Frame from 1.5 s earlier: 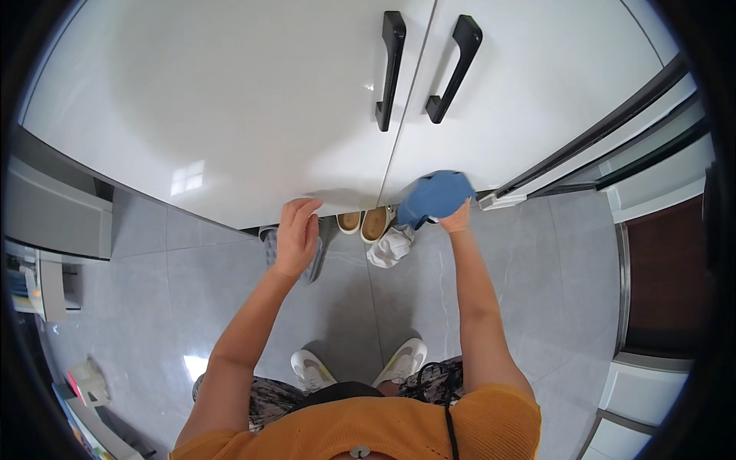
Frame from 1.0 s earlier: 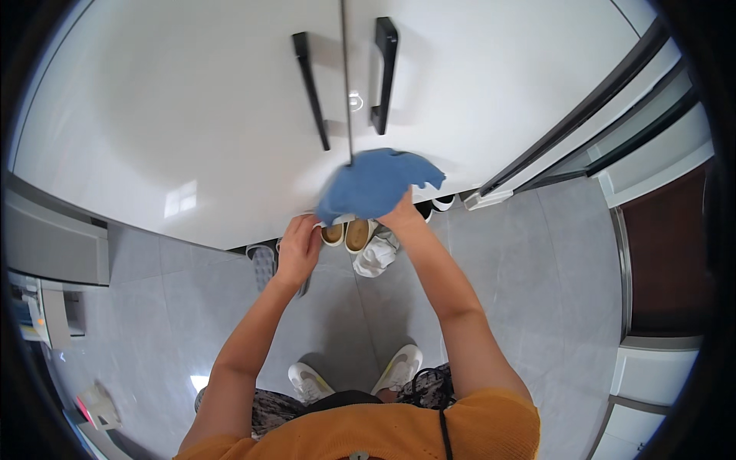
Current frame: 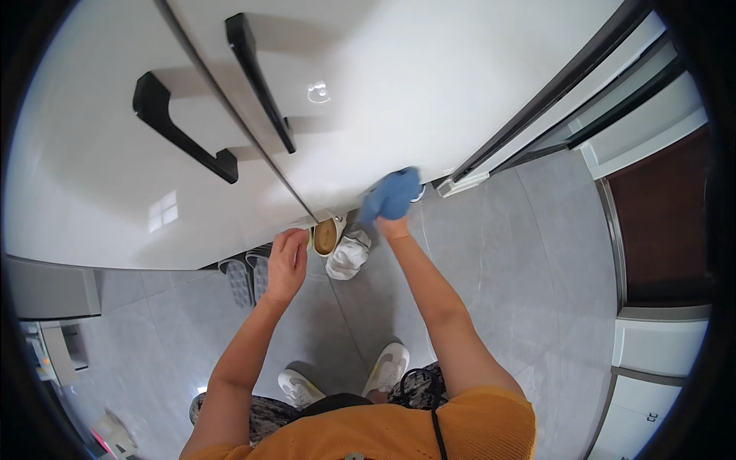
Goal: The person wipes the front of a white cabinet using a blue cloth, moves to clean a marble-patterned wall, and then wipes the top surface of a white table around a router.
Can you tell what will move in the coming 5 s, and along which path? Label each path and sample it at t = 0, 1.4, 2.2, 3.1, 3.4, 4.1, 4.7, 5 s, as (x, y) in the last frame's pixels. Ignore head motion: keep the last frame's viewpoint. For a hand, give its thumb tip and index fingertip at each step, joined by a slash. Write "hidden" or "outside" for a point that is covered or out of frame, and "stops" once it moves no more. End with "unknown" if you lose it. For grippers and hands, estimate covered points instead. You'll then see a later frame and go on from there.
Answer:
blue cloth: (391, 194) (331, 237) (348, 243) hidden hidden hidden hidden hidden
left hand: (303, 244)/(305, 235) (235, 253)/(238, 251) (250, 266)/(251, 264) unknown
right hand: (374, 193)/(391, 169) (324, 228)/(328, 222) (372, 195)/(354, 186) unknown

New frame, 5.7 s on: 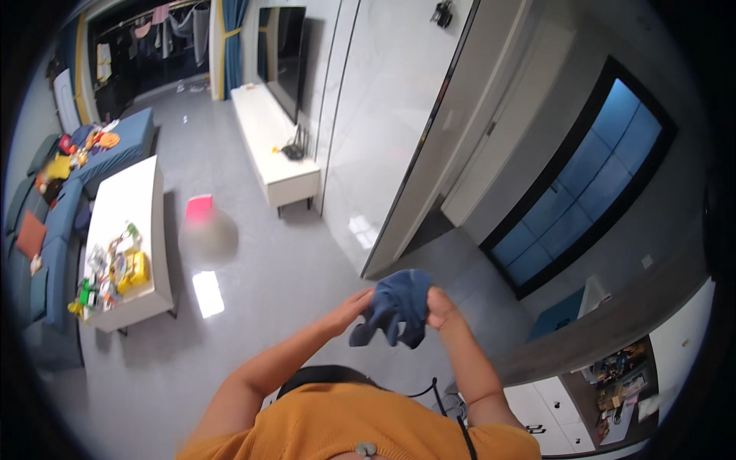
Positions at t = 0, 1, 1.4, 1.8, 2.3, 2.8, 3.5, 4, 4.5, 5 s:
blue cloth: (397, 306) (368, 164) (384, 137) (457, 79) (459, 82) (442, 122) (425, 113) (452, 111) (476, 70) (435, 139)
left hand: (372, 290)/(384, 293) (370, 145)/(375, 152) (387, 119)/(393, 123) (381, 80)/(385, 74) (386, 77)/(390, 67) (387, 76)/(389, 67) (384, 76)/(387, 67) (381, 73)/(384, 64) (380, 76)/(383, 67) (419, 97)/(425, 89)
right hand: (412, 277)/(393, 282) (367, 179)/(387, 155) (398, 146)/(409, 132) (458, 81)/(467, 69) (462, 79)/(478, 69) (439, 126)/(454, 108) (424, 120)/(432, 98) (452, 114)/(467, 102) (475, 60)/(491, 61) (433, 141)/(447, 123)

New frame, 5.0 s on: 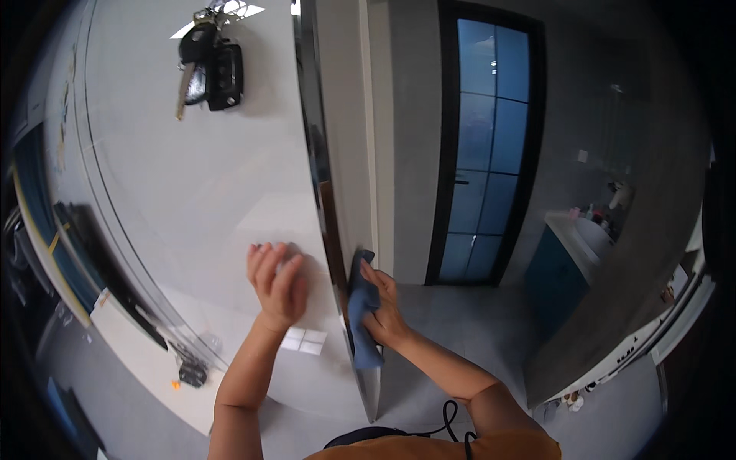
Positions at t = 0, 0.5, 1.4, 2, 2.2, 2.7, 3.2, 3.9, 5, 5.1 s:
blue cloth: (365, 308) (332, 228) (331, 152) (278, 193) (278, 287) (313, 252) (315, 254) (168, 243) (157, 173) (144, 184)
left hand: (293, 276)/(293, 257) (288, 280)/(279, 259) (252, 275)/(245, 252) (192, 280)/(185, 265) (185, 291)/(179, 278) (170, 269)/(167, 258) (170, 260)/(166, 251) (138, 237)/(142, 230) stops
right hand: (362, 310)/(363, 269) (323, 238)/(333, 175) (316, 165)/(323, 90) (268, 198)/(243, 148) (273, 296)/(243, 264) (313, 247)/(313, 206) (310, 234)/(342, 206) (169, 256)/(148, 224) (156, 168)/(145, 134) (144, 188)/(128, 156)

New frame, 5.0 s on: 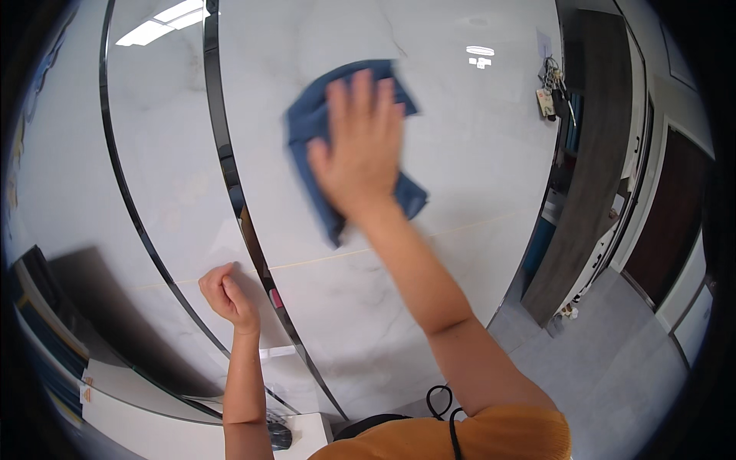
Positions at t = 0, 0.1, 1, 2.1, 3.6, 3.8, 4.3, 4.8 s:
blue cloth: (348, 147) (306, 165) (427, 46) (204, 85) (324, 346) (279, 297) (223, 293) (223, 271)
left hand: (224, 278)/(229, 268) (223, 275)/(228, 265) (217, 266)/(223, 258) (135, 280)/(144, 273) (206, 327)/(186, 309) (196, 325)/(179, 307) (155, 298)/(139, 279) (151, 286)/(138, 270)
right hand: (316, 143)/(338, 85) (276, 178)/(277, 114) (400, 17)/outside (178, 79)/(170, 36) (312, 353)/(293, 353) (275, 310)/(241, 290) (219, 303)/(192, 274) (223, 277)/(190, 241)

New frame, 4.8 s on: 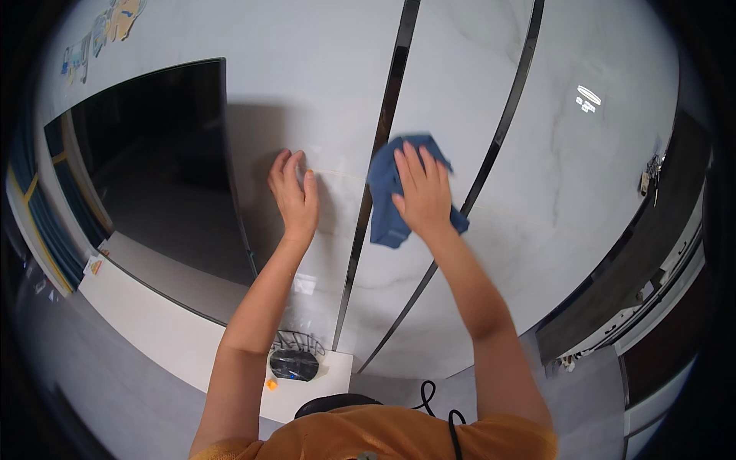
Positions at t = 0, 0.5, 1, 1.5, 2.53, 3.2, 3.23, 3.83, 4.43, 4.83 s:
blue cloth: (411, 191) (409, 219) (414, 207) (433, 223) (365, 137) (324, 104) (313, 114) (346, 285) (355, 192) (300, 279)
left hand: (309, 176)/(299, 153) (315, 163)/(295, 142) (319, 167)/(301, 145) (322, 168)/(304, 146) (298, 175)/(283, 156) (312, 258)/(312, 242) (310, 262)/(311, 246) (293, 295)/(291, 280) (278, 305)/(277, 290) (277, 336)/(275, 324)
right hand: (397, 195)/(399, 152) (397, 219)/(406, 180) (400, 209)/(410, 172) (431, 225)/(428, 191) (357, 144)/(347, 103) (320, 102)/(309, 65) (310, 114)/(297, 77) (340, 283)/(324, 273) (347, 191)/(333, 164) (286, 285)/(278, 276)

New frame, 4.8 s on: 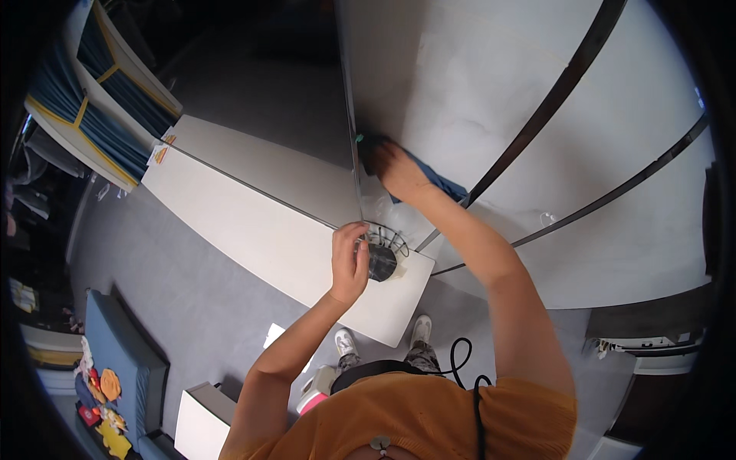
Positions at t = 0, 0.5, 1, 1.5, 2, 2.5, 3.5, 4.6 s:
blue cloth: (405, 168) (498, 219) (442, 175) (508, 231) (532, 144) (590, 218) (588, 179) (669, 194)
left hand: (365, 242)/(367, 227) (371, 253)/(378, 243) (383, 247)/(386, 236) (389, 243)/(391, 232) (424, 184)/(431, 170) (462, 154)/(475, 139) (512, 116)/(534, 120) (507, 118)/(527, 118)
right hand: (386, 174)/(376, 160) (499, 225)/(489, 208) (429, 171)/(418, 152) (505, 235)/(494, 223) (520, 140)/(519, 109) (590, 218)/(588, 194) (582, 177)/(591, 148) (652, 172)/(691, 176)

